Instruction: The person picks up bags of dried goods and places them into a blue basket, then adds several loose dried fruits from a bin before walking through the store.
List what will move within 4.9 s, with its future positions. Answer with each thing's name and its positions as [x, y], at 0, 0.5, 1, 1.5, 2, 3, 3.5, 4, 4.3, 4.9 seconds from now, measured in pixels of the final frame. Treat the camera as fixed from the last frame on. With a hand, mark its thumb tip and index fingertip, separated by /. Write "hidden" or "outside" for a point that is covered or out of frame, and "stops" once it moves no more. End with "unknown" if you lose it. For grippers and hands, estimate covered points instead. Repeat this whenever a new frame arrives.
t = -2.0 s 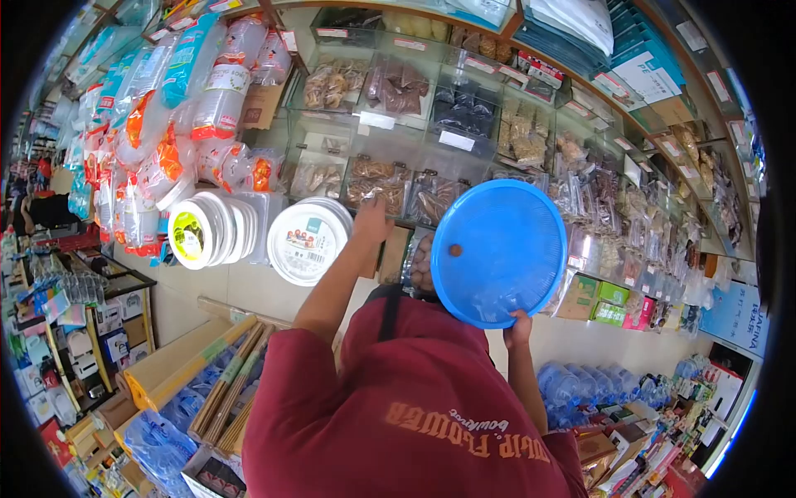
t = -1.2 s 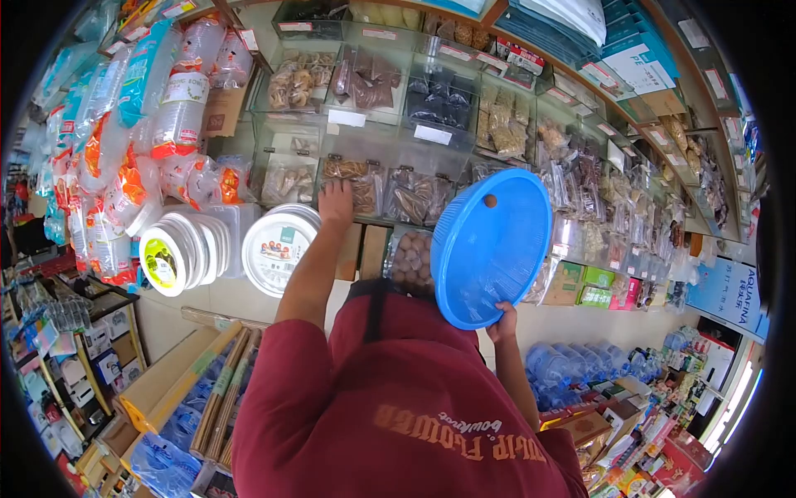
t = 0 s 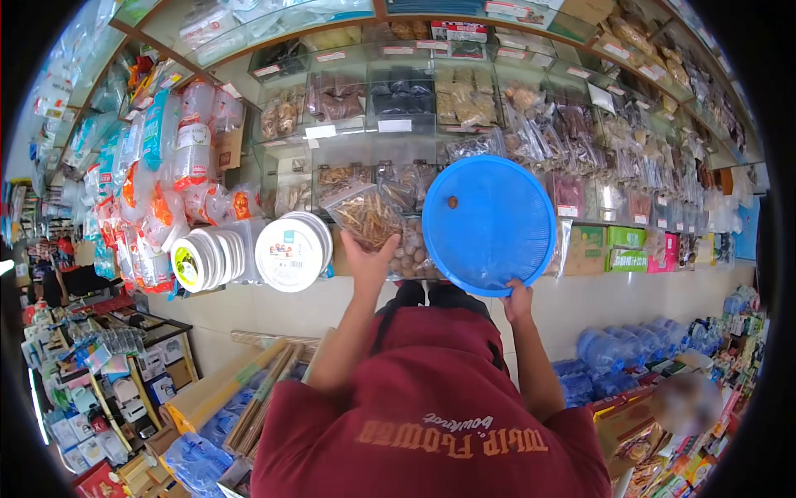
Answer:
blue plastic basket: [489, 227] [473, 237] [486, 232] [491, 224] [473, 228] [469, 231] [450, 236] [486, 258] [499, 274] [488, 272]
clear bag of dried roots: [367, 215] [453, 247] [487, 256] [482, 245] [457, 247] [467, 250] [452, 258] [469, 274] [469, 284] [456, 275]
clear bag of dried roots: hidden hidden hidden hidden [339, 179] [350, 190] [430, 236] [472, 241] [475, 250] [467, 242]
round brown dried fruit: [453, 202] [470, 205] [467, 198] [472, 223] [440, 200] [440, 209] [415, 221] [472, 219] [464, 236] [465, 223]
left hand: [396, 235]/[362, 219] [459, 271]/[432, 252] [428, 264]/[423, 256] [375, 234]/[371, 230] [350, 203]/[336, 184] [358, 204]/[345, 201] [415, 229]/[399, 222] [346, 211]/[348, 213] [338, 179]/[341, 185] [329, 176]/[333, 183]
right hand: [509, 282]/[507, 274] [506, 285]/[506, 282] [514, 285]/[513, 275] [511, 282]/[512, 275] [495, 286]/[495, 277] [497, 285]/[496, 279] [487, 288]/[486, 282] [497, 323]/[498, 310] [493, 338]/[499, 322] [481, 337]/[485, 322]

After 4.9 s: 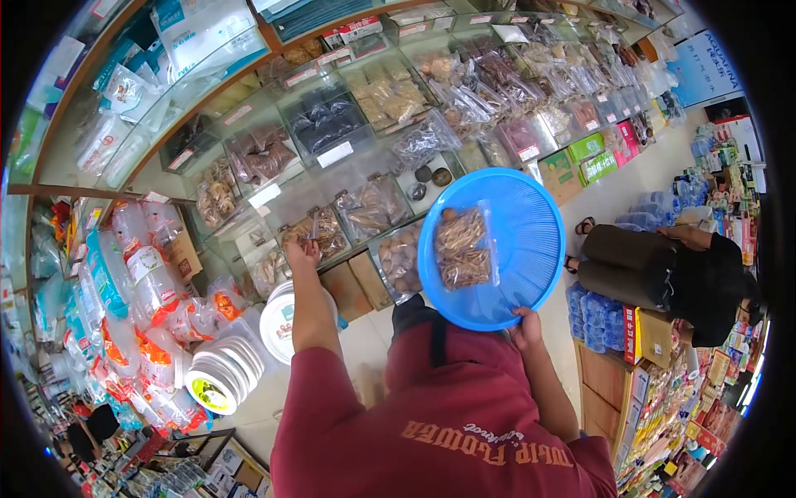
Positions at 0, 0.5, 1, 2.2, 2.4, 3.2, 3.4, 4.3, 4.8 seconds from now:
blue plastic basket: [491, 249] [484, 252] [560, 256] [624, 205] [628, 200] [639, 125] [647, 124] [673, 158] [671, 147]
clear bag of dried roots: [465, 268] [471, 273] [542, 275] [612, 209] [618, 204] [634, 128] [641, 124] [662, 151] [664, 145]
clear bag of dried roots: [460, 232] [462, 236] [551, 243] [619, 188] [623, 183] [635, 111] [642, 108] [670, 142] [667, 134]
clear bag of dried roots: [311, 234] [415, 262] [564, 271] [626, 221] [629, 215] [641, 138] [648, 135] [669, 164] [673, 156]
round brown dried fruit: [448, 214] [459, 214] [556, 224] [628, 181] [629, 175] [640, 103] [647, 104] [677, 149] [675, 140]
left hand: [292, 233]/[300, 238] [400, 269]/[393, 254] [555, 272]/[553, 249] [594, 187]/[593, 186] [603, 180]/[599, 179] [631, 133]/[624, 129] [631, 154]/[626, 155] [654, 131]/[651, 129] [658, 136]/[656, 128]
right hand: [516, 310]/[511, 294] [522, 300]/[520, 292] [576, 305]/[575, 299] [633, 250]/[629, 244] [637, 241]/[634, 236] [647, 162]/[646, 159] [655, 158]/[653, 155] [674, 176]/[669, 176] [681, 172]/[678, 170]

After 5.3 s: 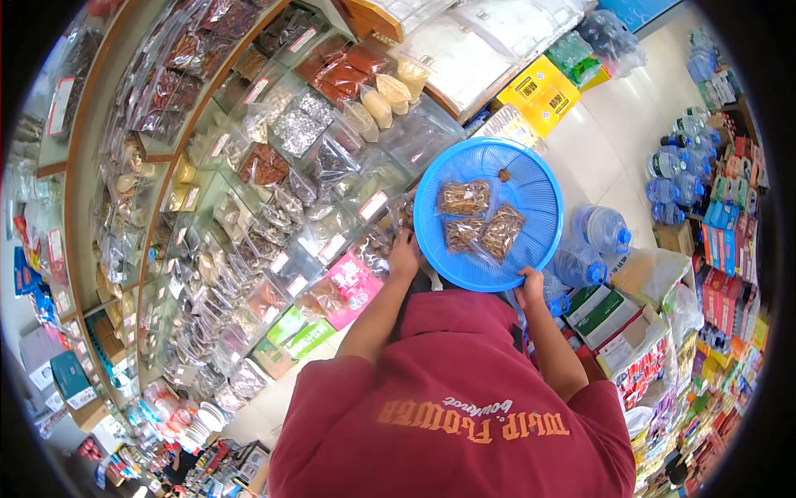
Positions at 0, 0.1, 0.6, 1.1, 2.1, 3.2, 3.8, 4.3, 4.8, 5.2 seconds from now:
blue plastic basket: [488, 214] [487, 211] [486, 209] [501, 209] [493, 211] [503, 213] [504, 233] [375, 259] [326, 294] [302, 319]
clear bag of dried roots: [463, 234] [461, 233] [463, 232] [474, 229] [466, 232] [473, 233] [473, 253] [399, 290] [329, 321] [316, 340]
clear bag of dried roots: [464, 197] [461, 194] [460, 195] [476, 192] [467, 194] [476, 196] [476, 218] [347, 262] [308, 302] [281, 321]
clear bag of dried roots: [501, 232] [501, 228] [500, 227] [512, 229] [503, 230] [512, 236] [512, 256] [400, 264] [346, 304] [313, 312]
round brown dried fruit: [504, 176] [500, 169] [499, 168] [515, 173] [507, 174] [507, 170] [506, 191] [346, 223] [297, 275] [269, 301]
round brown dried fruit: hidden hidden hidden hidden hidden [521, 187] [524, 205] [363, 219] [313, 272] [290, 292]
round brown dried fruit: hidden hidden hidden hidden hidden hidden [402, 243] [352, 257] [304, 272] [282, 295]
round brown dried fruit: hidden hidden hidden hidden hidden [490, 215] hidden hidden hidden [301, 325]
left hand: [416, 247]/[417, 235] [417, 247]/[418, 236] [421, 247]/[418, 235] [418, 247]/[419, 234] [408, 245]/[405, 236] [401, 259]/[397, 248] [407, 247]/[398, 241] [354, 297]/[341, 283] [278, 366]/[271, 363] [322, 381]/[320, 378]
right hand: [521, 270]/[520, 260] [521, 267]/[522, 258] [520, 264]/[521, 251] [529, 267]/[527, 260] [521, 270]/[522, 263] [527, 275]/[528, 269] [528, 297]/[527, 289] [439, 292]/[432, 276] [377, 319]/[369, 308] [341, 310]/[331, 297]

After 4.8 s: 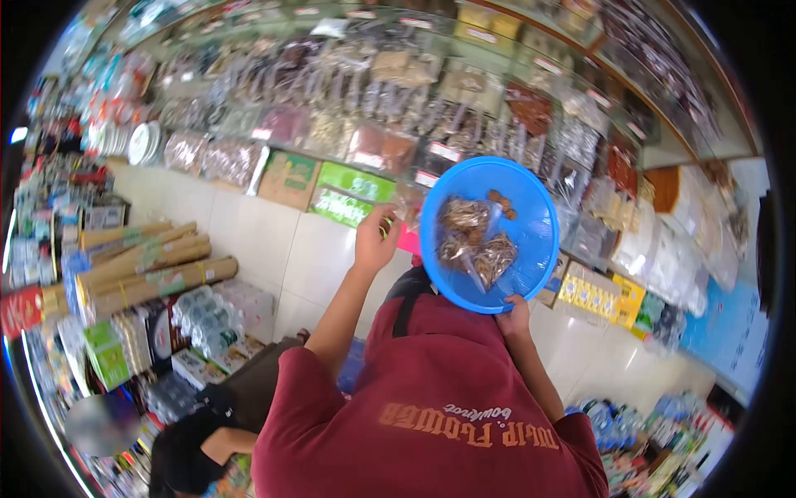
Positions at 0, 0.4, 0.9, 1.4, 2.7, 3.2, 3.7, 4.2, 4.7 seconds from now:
blue plastic basket: [489, 234] [432, 213] [365, 221] [267, 217] [168, 188] [166, 164] [176, 152] [156, 151] [158, 147]
clear bag of dried roots: [454, 247] [412, 239] [357, 251] [261, 247] [168, 214] [162, 182] [171, 168] [150, 168] [150, 164]
clear bag of dried roots: [464, 215] [411, 188] [341, 212] [245, 216] [157, 197] [156, 161] [170, 148] [150, 149] [162, 141]
clear bag of dried roots: [493, 259] [452, 225] [387, 227] [280, 220] [172, 189] [168, 165] [179, 152] [160, 150] [159, 151]
round brown dried fruit: [494, 195] [436, 168] [353, 185] [248, 194] [155, 187] [157, 150] [173, 134] [152, 138] hidden
round brown dried fruit: [510, 214] [466, 191] [387, 193] [272, 191] [166, 174] [162, 142] [182, 132] [159, 131] [162, 132]
round brown dried fruit: [504, 204] [454, 182] [373, 187] [262, 195] [162, 176] [159, 146] [178, 130] [156, 132] [160, 133]
round brown dried fruit: hidden [421, 214] [358, 226] [263, 224] hidden hidden hidden hidden hidden
left hand: [398, 222]/[396, 210] [371, 273]/[369, 267] [322, 281]/[339, 283] [237, 296]/[249, 295] [163, 253]/[165, 252] [141, 231]/[137, 225] [137, 209]/[137, 201] [130, 163]/[129, 157] [159, 152]/[160, 140]
right hand: [505, 298]/[503, 283] [484, 258]/[483, 239] [421, 247]/[417, 230] [310, 228]/[308, 215] [182, 191]/[187, 184] [173, 181]/[182, 170] [179, 175]/[188, 167] [162, 167]/[166, 160] [153, 175]/[158, 170]

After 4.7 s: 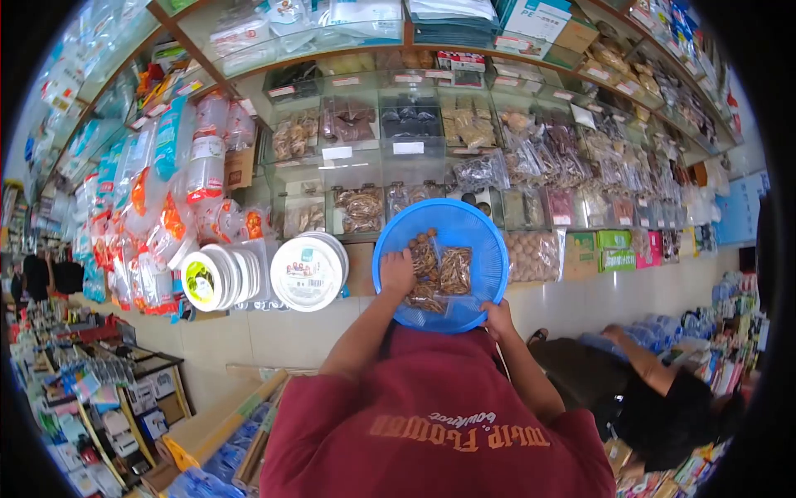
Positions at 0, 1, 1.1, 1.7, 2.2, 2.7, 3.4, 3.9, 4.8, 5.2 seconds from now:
clear bag of dried roots: [425, 298] [408, 293] [407, 291] [407, 285] [406, 284] [406, 284] [406, 285] [406, 284] [404, 283] [394, 276]
clear bag of dried roots: [422, 255] [360, 217] [354, 206] [335, 197] stops
left hand: [411, 275]/[404, 255] [358, 239]/[348, 211] [353, 229]/[342, 199] [301, 192]/[358, 178] unknown
right hand: [482, 307]/[480, 297] [462, 324]/[462, 316] [461, 322]/[462, 318] [460, 316]/[461, 310] [459, 316]/[460, 309] [459, 317]/[458, 311] [458, 317]/[458, 310] [457, 319]/[458, 310] [453, 319]/[454, 312] [449, 319]/[450, 315]

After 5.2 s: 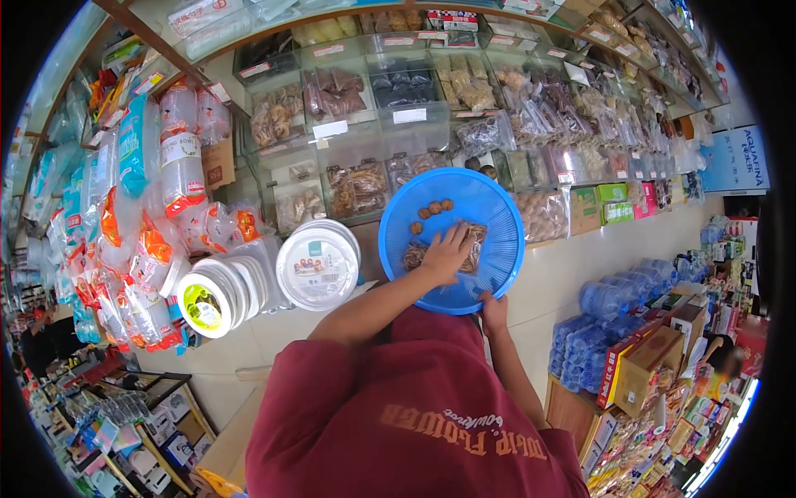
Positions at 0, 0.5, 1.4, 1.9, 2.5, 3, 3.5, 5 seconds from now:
blue plastic basket: [451, 240] [449, 243] [452, 241] [452, 242] [454, 241] [469, 227] [472, 218] [525, 252]
clear bag of dried roots: [415, 256] [412, 257] [428, 264] [439, 268] [445, 258] [364, 185] stops
clear bag of dried roots: [470, 248] [463, 251] [367, 187] [366, 186] [366, 186] hidden hidden hidden
round brown dried fruit: [446, 204] [445, 205] [445, 205] [445, 205] [446, 205] [461, 194] [465, 185] [540, 228]
round brown dried fruit: [435, 208] [434, 208] [433, 208] [434, 208] [434, 208] [450, 196] [455, 186] [531, 220]
round brown dried fruit: [417, 228] [414, 228] [414, 228] [414, 228] [416, 226] [431, 210] [439, 198] [510, 217]
left hand: [455, 281]/[473, 237] [460, 272]/[477, 224] [401, 231]/[394, 205] [418, 275]/[438, 249] [433, 273]/[443, 238] [366, 207]/[352, 178] [363, 193]/[370, 182] [372, 206]/[411, 198]
right hand: [481, 295]/[481, 290] [480, 296]/[478, 295] [481, 295]/[483, 282] [481, 297]/[482, 284] [483, 294]/[486, 280] [496, 282]/[495, 271] [504, 267]/[503, 254] [514, 309]/[517, 295]

